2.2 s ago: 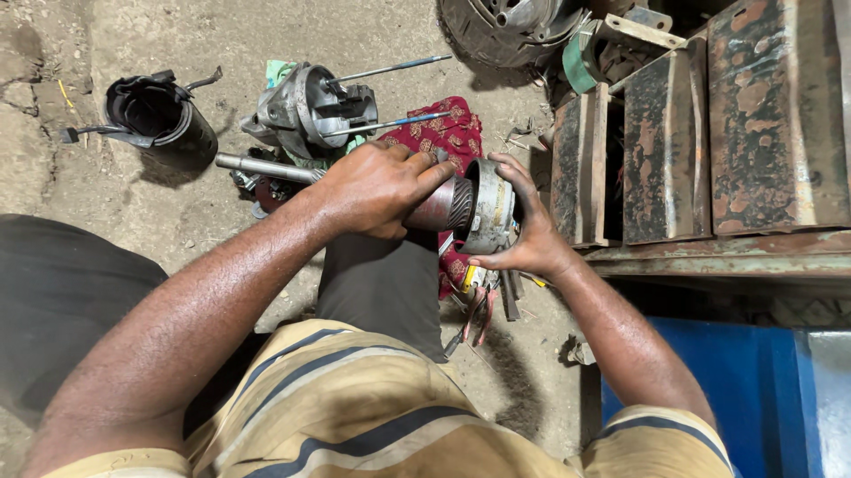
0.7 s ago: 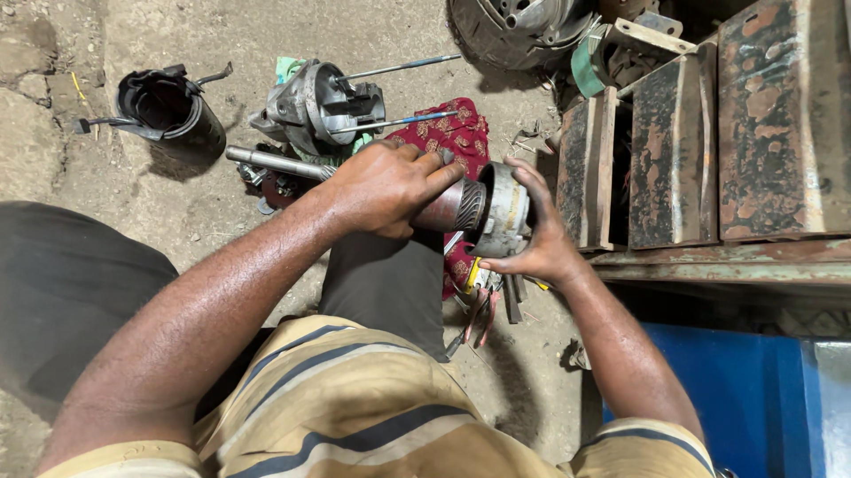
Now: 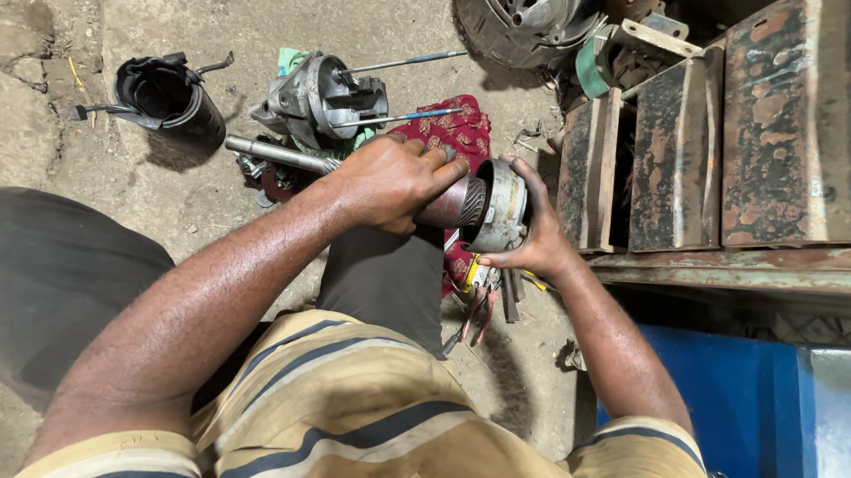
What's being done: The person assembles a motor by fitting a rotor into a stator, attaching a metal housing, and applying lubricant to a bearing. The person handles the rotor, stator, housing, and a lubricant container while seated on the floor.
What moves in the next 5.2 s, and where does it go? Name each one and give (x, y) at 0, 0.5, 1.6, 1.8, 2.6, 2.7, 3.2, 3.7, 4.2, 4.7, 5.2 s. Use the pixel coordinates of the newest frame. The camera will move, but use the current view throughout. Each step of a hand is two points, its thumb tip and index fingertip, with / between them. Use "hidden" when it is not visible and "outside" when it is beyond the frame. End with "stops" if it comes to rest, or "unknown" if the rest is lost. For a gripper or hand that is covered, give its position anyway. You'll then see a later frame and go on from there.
motor rotor with long steel shaft: (419, 194) (419, 193) (423, 196) (427, 198) (384, 239) (388, 244) (387, 230) (418, 226) (448, 300) (448, 249) (434, 246)
round grey metal end cap: (500, 206) (499, 207) (502, 205) (525, 205) (467, 160) (464, 165) (471, 170) stops
metal drive housing with two long bolts: (323, 102) (323, 102) (323, 102) (323, 102) (323, 102) (323, 102) (323, 102) (323, 102) (327, 115) (304, 132) (298, 131)
left hand: (408, 214)/(460, 161) (409, 214)/(462, 163) (408, 212)/(459, 162) (410, 211)/(460, 161) (405, 227)/(455, 165) (407, 227)/(457, 167) (423, 222)/(458, 188) (472, 202)/(509, 182) (347, 149)/(329, 79) (303, 140)/(331, 109) (297, 140)/(328, 107)
right hand: (479, 264)/(517, 159) (479, 263)/(515, 161) (480, 262)/(516, 162) (508, 257)/(543, 160) (451, 181)/(481, 138) (448, 185)/(473, 143) (449, 238)/(458, 166) (462, 264)/(453, 223) (474, 318)/(469, 292) (462, 250)/(464, 242) (436, 252)/(468, 235)

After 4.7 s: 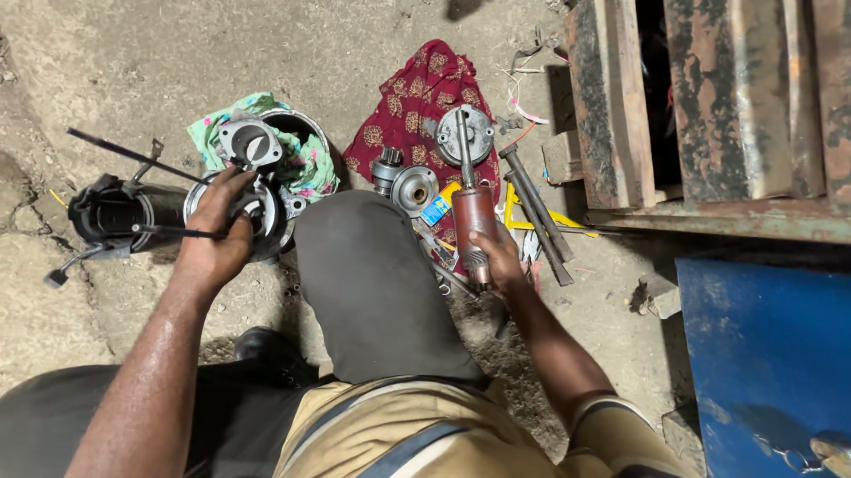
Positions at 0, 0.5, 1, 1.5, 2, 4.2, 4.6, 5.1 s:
motor rotor with long steel shaft: (473, 212) (457, 219) (474, 229) (488, 222) (410, 161) stops
metal drive housing with two long bolts: (243, 199) (237, 203) (224, 189) (226, 195) (213, 201) (349, 35) stops
left hand: (238, 219)/(249, 173) (233, 221)/(247, 170) (245, 188)/(248, 158) (230, 197)/(234, 167) (206, 164)/(209, 148) outside outside outside
right hand: (474, 236)/(478, 219) (446, 248)/(477, 214) (457, 257)/(495, 232) (484, 243)/(493, 227) (594, 255)/(600, 230) unknown

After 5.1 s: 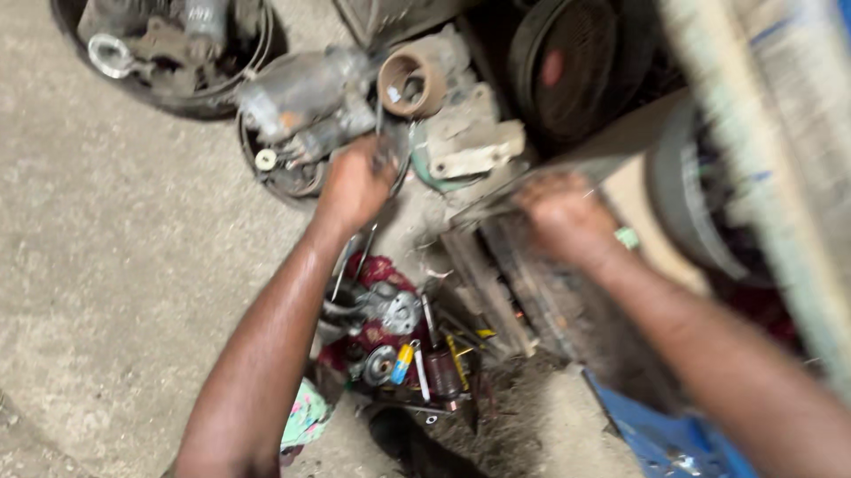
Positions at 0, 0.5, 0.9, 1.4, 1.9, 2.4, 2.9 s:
long rusty rod: hidden outside outside outside outside (282, 12) (234, 292)
left hand: (393, 163)/(389, 142) outside outside outside outside outside (242, 385)/(242, 369)
right hand: (532, 222)/(519, 196) (479, 252)/(477, 242) (485, 270)/(486, 265) (493, 274)/(495, 269) (494, 287)/(497, 282) (518, 272)/(515, 259) (504, 282)/(505, 266)

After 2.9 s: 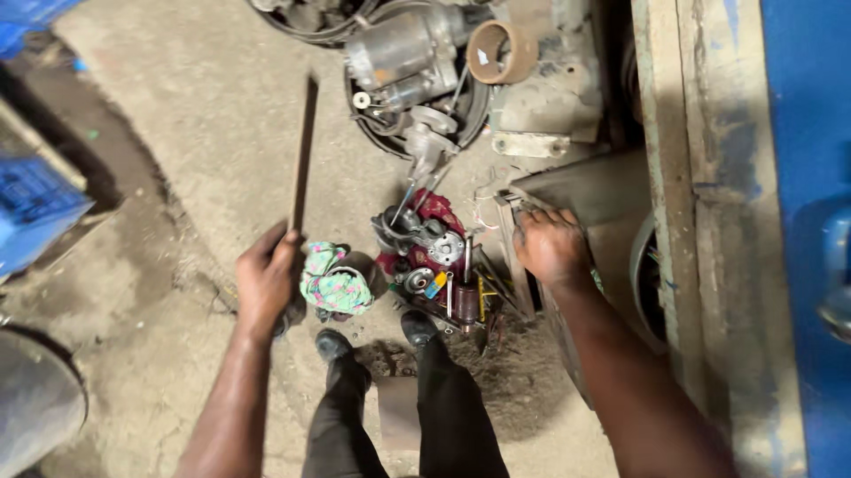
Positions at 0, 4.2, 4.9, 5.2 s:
round metal bowl of grease: hidden hidden (216, 160) (169, 290)
right hand: (519, 229)/(526, 216) (490, 292)/(495, 283) (480, 190)/(486, 183) (475, 171)/(483, 153)

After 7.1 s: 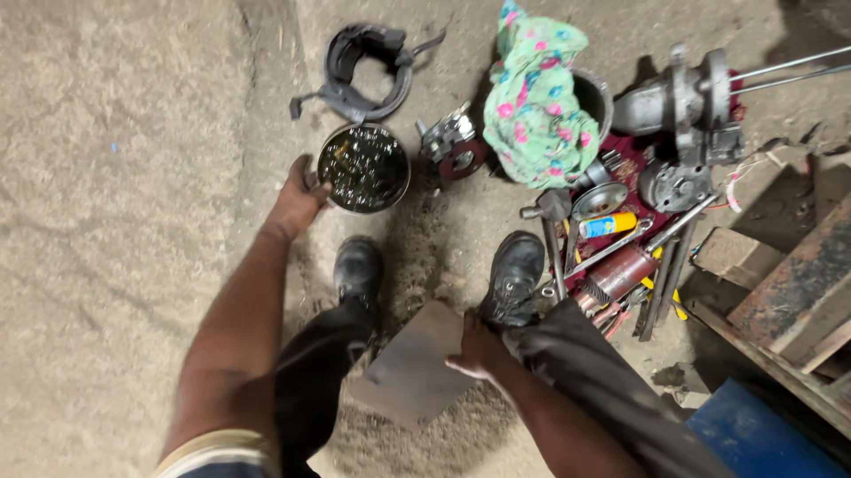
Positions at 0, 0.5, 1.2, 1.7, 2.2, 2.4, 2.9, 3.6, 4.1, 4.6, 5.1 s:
metal drive housing with two long bolts: (678, 106) (678, 106) (696, 176) (754, 218) stops
green floral cloth: (539, 104) (539, 104) (577, 148) (696, 279) outside outside outside outside (611, 314) stops
round metal plate with brass bushing: (600, 200) (600, 200) (600, 200) (600, 200) (600, 200) (600, 200) (600, 200) (625, 220) (645, 320) outside outside
round metal bowl of grease: (363, 169) (361, 219) (344, 196) stops
left hand: (329, 187)/(307, 156) (373, 233)/(375, 183) (631, 176)/(613, 160) unknown
right hand: (446, 363)/(472, 310) (518, 236)/(535, 193) (778, 346)/(799, 265) unknown

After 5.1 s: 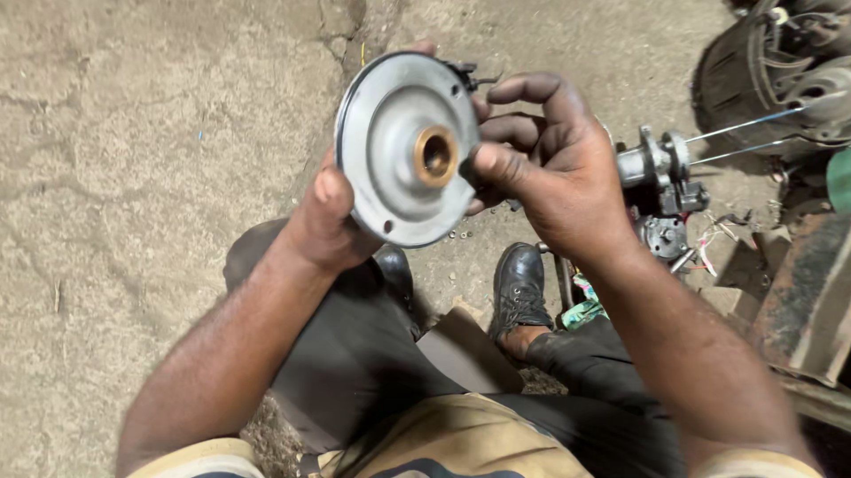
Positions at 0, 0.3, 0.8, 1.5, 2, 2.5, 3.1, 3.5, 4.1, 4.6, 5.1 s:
round metal plate with brass bushing: (410, 150) (300, 105) (219, 119) (269, 133) (327, 129) (393, 91) (416, 120) (426, 122) (433, 121) (432, 122) (438, 117)
left hand: (322, 182)/(437, 88) (192, 116)/(332, 53) (273, 82)/(305, 27) (282, 111)/(310, 52) (334, 85)/(356, 41) (370, 81)/(400, 43) (415, 83)/(445, 98) (422, 93)/(448, 78) (428, 92)/(452, 72) (430, 100)/(451, 69) (435, 98)/(452, 67)
right hand: (495, 149)/(513, 97) (445, 196)/(449, 172) (392, 238)/(381, 222) (397, 222)/(389, 203) (392, 239)/(398, 236) (434, 228)/(417, 218) (468, 194)/(467, 147) (436, 192)/(447, 131) (447, 181)/(455, 122) (441, 189)/(457, 128) (437, 197)/(454, 127)

